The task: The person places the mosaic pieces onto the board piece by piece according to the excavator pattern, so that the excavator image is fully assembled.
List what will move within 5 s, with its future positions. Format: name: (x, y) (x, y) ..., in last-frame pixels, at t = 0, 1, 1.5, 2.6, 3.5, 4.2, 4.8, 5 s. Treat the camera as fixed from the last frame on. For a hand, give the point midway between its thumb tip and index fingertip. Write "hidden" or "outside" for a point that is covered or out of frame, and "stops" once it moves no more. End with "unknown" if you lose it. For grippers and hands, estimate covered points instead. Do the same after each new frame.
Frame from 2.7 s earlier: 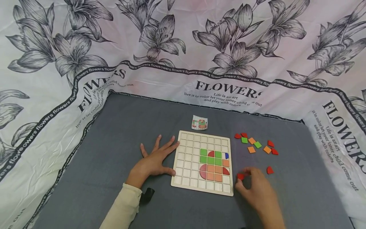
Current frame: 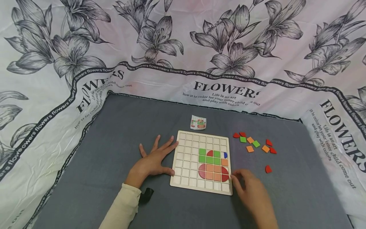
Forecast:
red quarter-circle tile: (268, 169) (268, 167) (267, 165) (242, 154) (204, 144) stops
right hand: (234, 175) (268, 166) (267, 164) (245, 153) (207, 143) (205, 145) (205, 146) (210, 143)

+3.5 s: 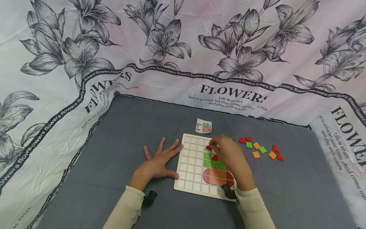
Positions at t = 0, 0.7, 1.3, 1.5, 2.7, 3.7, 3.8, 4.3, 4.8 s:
orange square tile: (256, 155) (256, 155) (256, 155) (256, 155) (255, 155) (239, 150) (236, 149) (219, 148) (214, 150)
right hand: (213, 147) (210, 149) (211, 150) (215, 147) (259, 154) (242, 151) (239, 150) (221, 149) (216, 150)

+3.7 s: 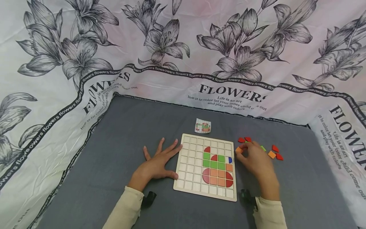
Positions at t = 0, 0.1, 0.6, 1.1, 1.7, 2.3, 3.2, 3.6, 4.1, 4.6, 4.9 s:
orange square tile: (238, 150) (236, 149) (219, 148) (213, 150) stops
red quarter-circle tile: (241, 140) (241, 140) (241, 140) (241, 140) (241, 140) (241, 140) (241, 139) (239, 141) (239, 139) (226, 144) (220, 149)
right hand: (241, 151) (238, 150) (220, 149) (215, 150) (217, 150) (244, 143) (240, 140) (238, 143) (238, 141) (224, 147) (220, 150)

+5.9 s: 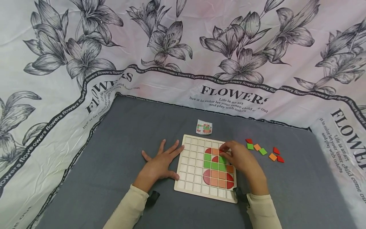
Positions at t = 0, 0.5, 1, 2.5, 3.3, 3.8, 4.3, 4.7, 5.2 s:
orange square tile: (257, 147) (257, 147) hidden (238, 144) (201, 155) stops
right hand: (222, 153) (224, 151) (243, 144) (242, 145) (203, 156) (202, 157) (202, 157) (203, 156) (218, 152)

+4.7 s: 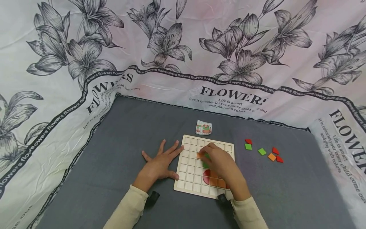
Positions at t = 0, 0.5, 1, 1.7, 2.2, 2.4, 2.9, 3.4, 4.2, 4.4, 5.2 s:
green square tile: (248, 147) (248, 147) (248, 147) (248, 146) (243, 149) (241, 148) (208, 146) (192, 154) stops
right hand: (203, 156) (217, 152) (244, 146) (249, 147) (245, 150) (243, 147) (211, 147) (194, 155) (197, 155) (198, 154) (212, 148)

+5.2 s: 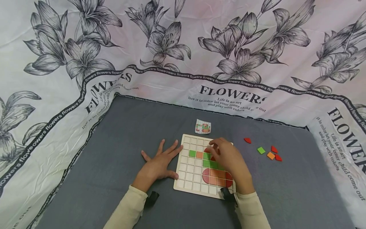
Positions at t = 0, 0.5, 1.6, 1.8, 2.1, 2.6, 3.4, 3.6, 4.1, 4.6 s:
red quarter-circle tile: (248, 140) hidden (241, 143) (232, 142) (213, 142) (188, 148) (185, 153) stops
right hand: (211, 147) (236, 140) (244, 141) (235, 141) (216, 142) (192, 147) (189, 151) (188, 152) (188, 151) (205, 140)

